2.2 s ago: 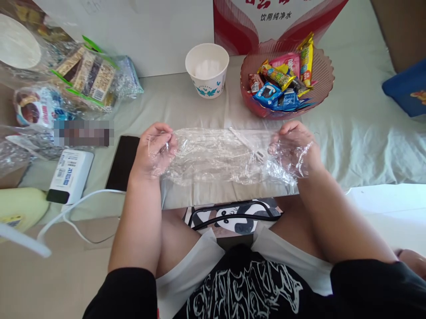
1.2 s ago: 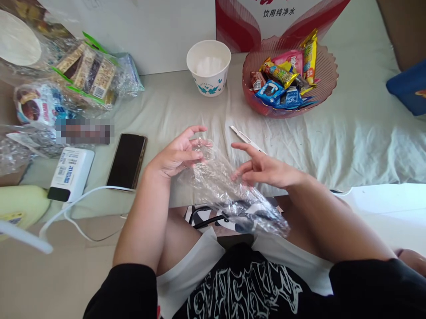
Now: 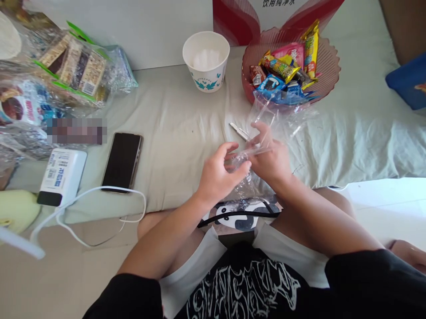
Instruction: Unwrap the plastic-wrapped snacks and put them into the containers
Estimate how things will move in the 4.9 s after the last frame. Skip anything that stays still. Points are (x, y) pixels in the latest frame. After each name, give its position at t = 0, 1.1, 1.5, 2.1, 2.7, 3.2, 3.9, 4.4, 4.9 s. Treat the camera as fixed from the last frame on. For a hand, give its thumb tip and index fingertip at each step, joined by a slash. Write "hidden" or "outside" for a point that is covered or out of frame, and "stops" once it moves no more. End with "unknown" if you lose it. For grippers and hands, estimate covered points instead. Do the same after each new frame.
clear plastic wrap sheet: (261, 146) (244, 169) (234, 152) (236, 149) (238, 149) (248, 140) (249, 146) (199, 61) (206, 57)
left hand: (250, 164)/(240, 148) (217, 143)/(216, 149) (222, 147)/(209, 124) (225, 154)/(220, 146) (217, 154)/(215, 144) (248, 164)/(247, 146) (238, 151)/(233, 145) (207, 131)/(207, 138) (191, 133)/(192, 142)

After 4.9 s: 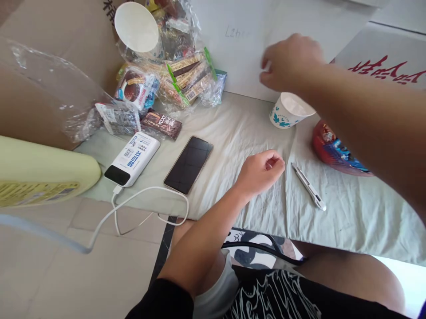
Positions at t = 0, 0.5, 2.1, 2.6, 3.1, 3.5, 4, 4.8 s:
bundle of green-edged snack bars: (190, 77) (187, 81) (311, 163) (296, 159) (293, 169) (291, 177) (283, 164) (292, 175)
clear plastic wrap of the snack bars: (188, 82) (182, 85) (312, 153) (302, 162) (312, 180) (302, 209) (293, 194) (313, 189)
left hand: (284, 164)/(280, 171) (274, 161)/(269, 168) (313, 188)/(294, 165) (317, 178)/(302, 163) unknown
right hand: (250, 78)/(246, 71) (198, 97)/(185, 63) (311, 170)/(300, 162) (330, 178)/(330, 181) (325, 207)/(340, 201) (321, 186)/(324, 187) (317, 196)/(337, 174) (335, 190)/(341, 195)

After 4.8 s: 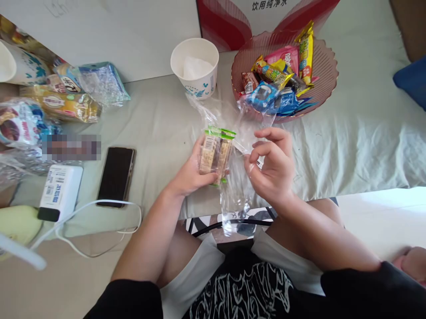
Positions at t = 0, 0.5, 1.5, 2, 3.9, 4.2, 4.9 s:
bundle of green-edged snack bars: (216, 155) (236, 165) (227, 156) (240, 165) (225, 151) (217, 151) (208, 143)
clear plastic wrap of the snack bars: (234, 164) (239, 139) (232, 128) (243, 155) (223, 153) (217, 151) (210, 145)
left hand: (225, 176)/(213, 134) (253, 202)/(232, 140) (232, 178)/(224, 142) (244, 190)/(239, 149) (226, 163)/(221, 151) (214, 155)/(217, 153) (214, 157)/(206, 141)
right hand: (246, 159)/(248, 164) (241, 154)/(241, 152) (227, 163)/(226, 163) (235, 170)/(235, 137) (235, 159)/(226, 154) (231, 170)/(222, 158) (230, 168)/(217, 160)

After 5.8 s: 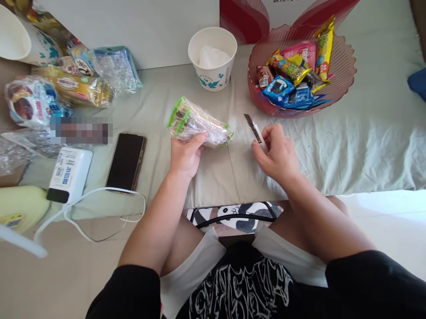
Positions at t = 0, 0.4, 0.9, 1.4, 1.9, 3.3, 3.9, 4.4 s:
bundle of green-edged snack bars: (200, 125) (215, 133) (186, 120) (232, 142) (229, 151) (231, 153) (227, 153) (238, 150)
clear plastic wrap of the snack bars: (202, 127) (216, 135) (188, 120) (233, 142) (219, 148) (209, 159) (206, 169) (198, 170)
white utility knife: (256, 134) (236, 145) (242, 145) (255, 130) (263, 134) stops
left hand: (210, 132)/(198, 123) (228, 145)/(210, 131) (181, 118)/(179, 113) (223, 145)/(207, 124) (211, 138)/(203, 132) (187, 125)/(184, 132) (193, 162)/(196, 155) (182, 141)/(178, 139)
right hand: (254, 145)/(257, 141) (239, 154)/(238, 148) (247, 151)/(245, 146) (262, 138)/(257, 129) (245, 152)/(235, 150) (243, 170)/(236, 177) (234, 164)/(230, 144) (239, 169)/(239, 139)

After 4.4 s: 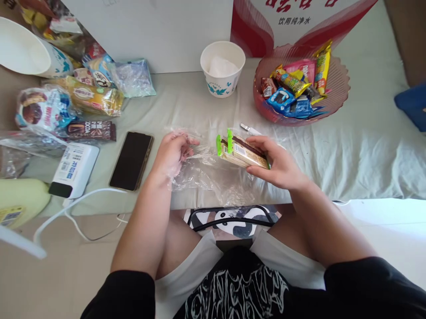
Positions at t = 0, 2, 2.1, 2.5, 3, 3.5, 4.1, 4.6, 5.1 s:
bundle of green-edged snack bars: (242, 152) hidden (271, 75) (277, 76) stops
clear plastic wrap of the snack bars: (203, 170) (203, 146) (196, 145) (216, 160) (231, 152) (231, 146) (236, 156) (237, 159) (233, 154)
left hand: (189, 141)/(186, 139) (199, 145)/(197, 143) (198, 146)/(198, 143) (218, 165)/(213, 162) (186, 117)/(181, 131) (196, 143)/(192, 127) (199, 138)/(185, 115) (193, 133)/(184, 125) (180, 129)/(175, 128)

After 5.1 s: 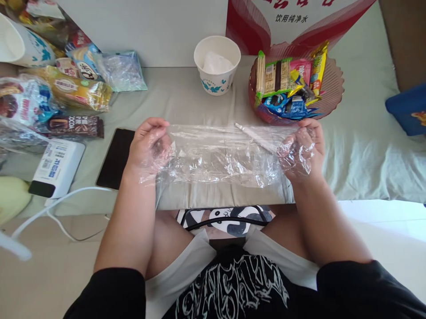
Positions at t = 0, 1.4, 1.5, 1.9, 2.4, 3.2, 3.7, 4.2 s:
clear plastic wrap of the snack bars: (226, 155) (214, 186) (211, 179) (234, 143) (235, 155) (232, 168) (237, 163) (239, 142)
left hand: (171, 128)/(166, 126) (207, 170)/(217, 154) (210, 158)/(215, 130) (232, 167)/(233, 146) (223, 162)/(205, 155) (224, 146)/(221, 143) (221, 149)/(213, 145) (224, 155)/(224, 146)
right hand: (297, 127)/(296, 127) (228, 187)/(223, 152) (227, 183)/(221, 152) (244, 149)/(259, 125) (242, 158)/(247, 160) (254, 147)/(252, 147) (270, 144)/(259, 144) (245, 153)/(247, 147)

